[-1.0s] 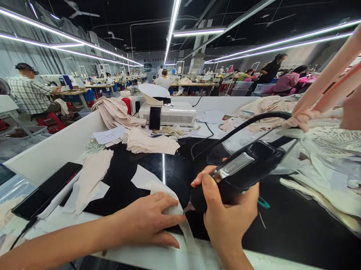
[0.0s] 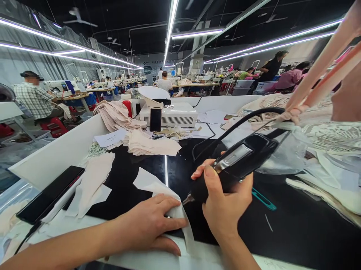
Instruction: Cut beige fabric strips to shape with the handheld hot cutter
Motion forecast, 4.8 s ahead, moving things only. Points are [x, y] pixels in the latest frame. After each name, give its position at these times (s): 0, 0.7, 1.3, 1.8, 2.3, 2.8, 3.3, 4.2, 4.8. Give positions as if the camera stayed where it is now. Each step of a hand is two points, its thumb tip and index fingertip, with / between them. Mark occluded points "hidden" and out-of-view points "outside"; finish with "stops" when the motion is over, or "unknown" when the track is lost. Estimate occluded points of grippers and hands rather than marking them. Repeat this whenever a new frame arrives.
black handheld hot cutter: [232, 165] [229, 160] [272, 183] [264, 186] [266, 190] [261, 193] [255, 183] [243, 172] [252, 182]
beige fabric piece: [161, 191] [171, 197] [177, 209] [173, 197] [177, 198] [177, 196] [179, 197] [179, 200] [178, 230]
left hand: [182, 260]/[187, 223] [158, 203]/[167, 204] [168, 206]/[165, 212] [188, 230]/[190, 235] [186, 225]/[187, 227] [186, 229]/[192, 227] [184, 225]/[191, 229] [187, 233]/[193, 232] [181, 214]/[182, 215]
right hand: [200, 160]/[218, 166] [201, 157]/[214, 157] [228, 174]/[240, 168] [219, 181]/[237, 174] [217, 184]/[241, 174] [216, 188]/[241, 171] [220, 176]/[243, 164] [206, 168]/[231, 160] [211, 176]/[236, 167]

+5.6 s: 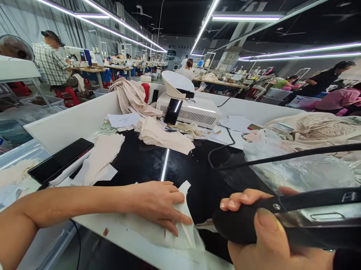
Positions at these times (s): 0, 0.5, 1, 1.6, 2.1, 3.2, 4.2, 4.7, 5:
black handheld hot cutter: [302, 218] [289, 200] [281, 191] [262, 186] [257, 186] [250, 172] [262, 163] [276, 156] [276, 156]
beige fabric piece: [175, 234] [172, 237] [174, 237] [170, 225] [166, 222] [166, 219] [167, 202] [171, 216] [172, 174]
left hand: [178, 239]/[187, 221] [180, 240]/[187, 221] [181, 239]/[187, 221] [184, 215]/[183, 207] [176, 205]/[179, 202] [174, 207]/[180, 204] [177, 190]/[175, 188] [210, 213]/[199, 210] [158, 153]/[155, 157]
right hand: [245, 194]/[279, 188] [233, 180]/[271, 176] [230, 174]/[264, 173] [229, 175]/[243, 179] [225, 174]/[246, 176] [220, 159]/[229, 169] [259, 181]/[287, 176] [200, 183]/[185, 186] unknown

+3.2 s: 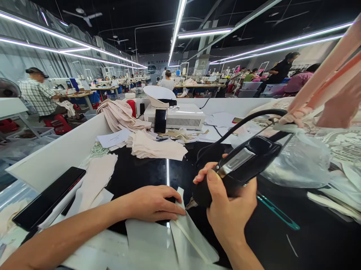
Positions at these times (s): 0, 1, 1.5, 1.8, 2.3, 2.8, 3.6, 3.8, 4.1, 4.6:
black handheld hot cutter: [237, 169] [247, 157] [255, 148] stops
beige fabric piece: [172, 238] [172, 218] [173, 234] [164, 188] [156, 141] [152, 143] [162, 150] [157, 151] [157, 152] [162, 149]
left hand: [178, 222]/[185, 216] [179, 201]/[177, 200] [208, 221]/[200, 221] [149, 167]/[147, 172] [144, 127]/[142, 126] [140, 129]/[139, 128] [153, 150]/[154, 143] [153, 151]/[154, 145] [154, 153]/[155, 146] [151, 145]/[153, 137]
right hand: [205, 163]/[216, 170] [244, 176]/[268, 166] [194, 190]/[184, 196] unknown

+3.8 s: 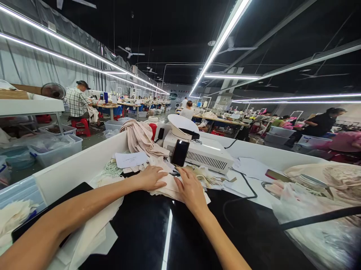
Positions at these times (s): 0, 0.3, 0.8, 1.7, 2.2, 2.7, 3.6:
beige fabric piece: [171, 186] [170, 187] [179, 188] [175, 185] stops
beige fabric piece: [99, 221] [99, 221] [99, 221] [82, 239] outside outside hidden
left hand: [166, 185]/[167, 176] [166, 186]/[167, 178] [166, 177]/[168, 169] [130, 197]/[128, 190] [150, 266]/outside outside outside
right hand: [173, 178]/[175, 170] [171, 186]/[173, 179] [165, 214]/[161, 200] [156, 259]/[154, 237] [157, 257]/[152, 256] [149, 268]/[157, 267] outside

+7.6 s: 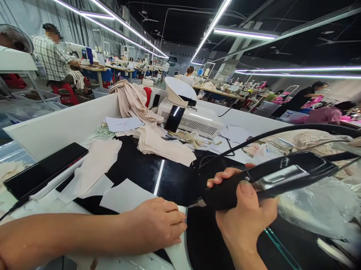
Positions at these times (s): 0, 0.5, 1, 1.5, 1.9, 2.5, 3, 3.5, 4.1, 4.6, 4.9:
black handheld hot cutter: [268, 180] [265, 181] [267, 180] [266, 179] [265, 180] [268, 182] [263, 182] [256, 181] [256, 180] [306, 206] [350, 260]
beige fabric piece: [141, 200] [141, 199] [139, 199] [138, 199] [137, 198] [137, 198] [137, 198] [136, 197] [136, 197] [138, 189] [139, 191]
left hand: [178, 237]/[179, 229] [178, 236]/[178, 229] [180, 239]/[181, 226] [182, 238]/[176, 226] [182, 240]/[177, 224] [182, 239]/[180, 221] [182, 238]/[180, 221] [181, 238]/[179, 220] [182, 236]/[180, 220] [170, 210]/[171, 202] [183, 234]/[184, 225]
right hand: [232, 171]/[246, 167] [231, 173]/[244, 168] [230, 173]/[241, 168] [231, 173]/[242, 168] [230, 172]/[242, 168] [233, 174]/[243, 169] [228, 174]/[240, 168] [223, 172]/[234, 166] [222, 172]/[234, 167] [245, 185]/[264, 189] [275, 217]/[303, 218]

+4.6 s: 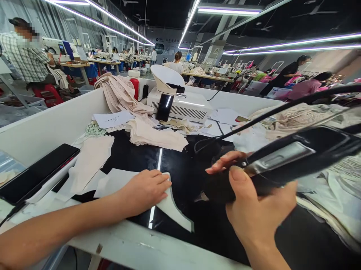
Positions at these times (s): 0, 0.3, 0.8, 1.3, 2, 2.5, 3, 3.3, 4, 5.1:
black handheld hot cutter: [271, 165] [301, 200] [291, 205] [275, 200] [277, 203] [279, 205] [286, 214] [270, 192] [270, 196] [271, 199]
left hand: [167, 194]/[168, 186] [180, 211]/[180, 203] [180, 228]/[175, 220] [182, 228]/[176, 217] [181, 222]/[177, 217] [181, 222]/[173, 220] [180, 224]/[172, 222] [181, 225]/[172, 223] [181, 223]/[173, 224] [178, 222]/[168, 225]
right hand: [223, 157]/[241, 159] [247, 179]/[271, 177] [238, 183]/[264, 177] [233, 180]/[260, 175] [239, 184]/[262, 177] [235, 186]/[262, 179] [247, 194]/[272, 183] [232, 176]/[259, 172] [232, 175]/[258, 172] [232, 180]/[261, 176]

